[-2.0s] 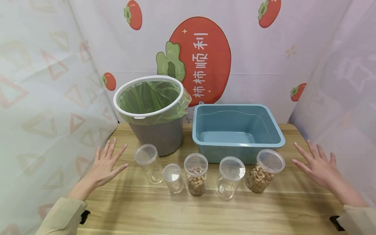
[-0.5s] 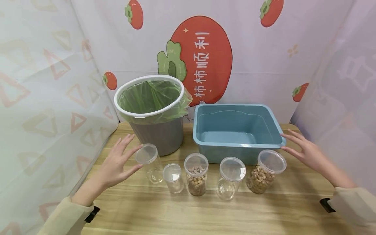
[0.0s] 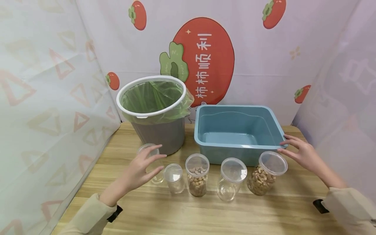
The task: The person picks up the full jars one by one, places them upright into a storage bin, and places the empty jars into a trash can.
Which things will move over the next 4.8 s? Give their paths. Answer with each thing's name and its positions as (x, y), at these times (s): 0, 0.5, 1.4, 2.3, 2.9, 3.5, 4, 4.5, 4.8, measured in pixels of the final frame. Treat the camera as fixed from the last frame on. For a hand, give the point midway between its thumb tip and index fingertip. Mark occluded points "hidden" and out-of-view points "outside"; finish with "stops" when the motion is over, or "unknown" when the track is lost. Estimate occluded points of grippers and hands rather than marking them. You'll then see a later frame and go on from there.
narrow clear jar of nuts: (197, 175) (197, 175) (197, 175) (196, 163) (200, 142) (210, 119) (213, 111) (212, 117) (214, 123)
left hand: (165, 163) (186, 168) (199, 171) (198, 157) (201, 130) (214, 101) (218, 93) (218, 104) (220, 111)

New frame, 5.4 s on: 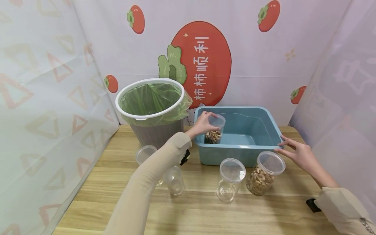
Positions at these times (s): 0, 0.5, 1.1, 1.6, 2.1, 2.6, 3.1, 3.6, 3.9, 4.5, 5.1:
left hand: (219, 124) (218, 129) (217, 128) (231, 133) (252, 145) (275, 158) (285, 169) stops

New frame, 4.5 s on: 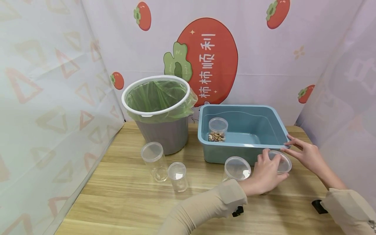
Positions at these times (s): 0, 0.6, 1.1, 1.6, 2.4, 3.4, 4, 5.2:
wide clear jar of nuts: (271, 172) (271, 173) (276, 178) (278, 182) (277, 157) (258, 114) (250, 124) (242, 132)
left hand: (288, 169) (289, 170) (295, 173) (296, 176) (291, 140) (272, 98) (262, 110) (252, 129)
right hand: (286, 150) (286, 150) (286, 150) (286, 149) (292, 145) (286, 150) stops

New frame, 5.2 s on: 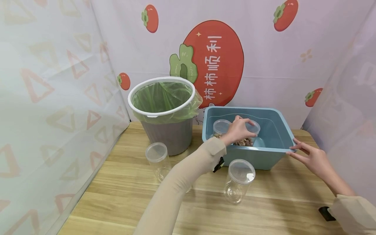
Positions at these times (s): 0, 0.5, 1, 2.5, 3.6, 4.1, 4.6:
left hand: (257, 131) (257, 137) (255, 138) (212, 130) (145, 114) stops
right hand: (292, 153) (292, 153) (291, 153) (256, 163) (243, 175) (241, 178) (240, 178)

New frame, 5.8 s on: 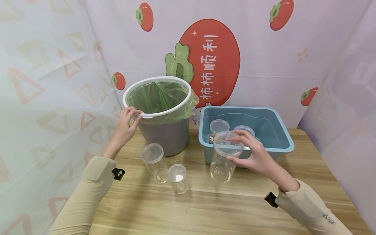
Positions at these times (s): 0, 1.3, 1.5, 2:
large empty clear jar: (226, 157) (209, 95) (207, 85) (192, 70)
right hand: (228, 151) (224, 75) (221, 64) (208, 49)

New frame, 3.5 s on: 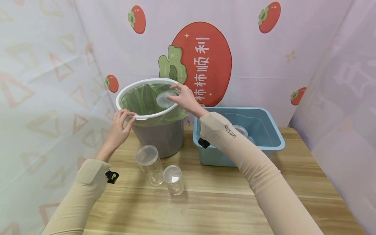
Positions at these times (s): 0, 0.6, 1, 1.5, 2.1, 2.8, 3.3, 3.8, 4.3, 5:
large empty clear jar: (165, 102) (159, 110) hidden hidden hidden hidden hidden hidden hidden hidden
small empty clear jar: (174, 180) (174, 180) (174, 180) (174, 180) (174, 180) (174, 180) (174, 180) (174, 180) (175, 178) (177, 166)
right hand: (168, 91) (170, 108) (168, 124) (168, 147) (171, 169) (171, 177) (169, 180) (170, 180) (171, 176) (174, 162)

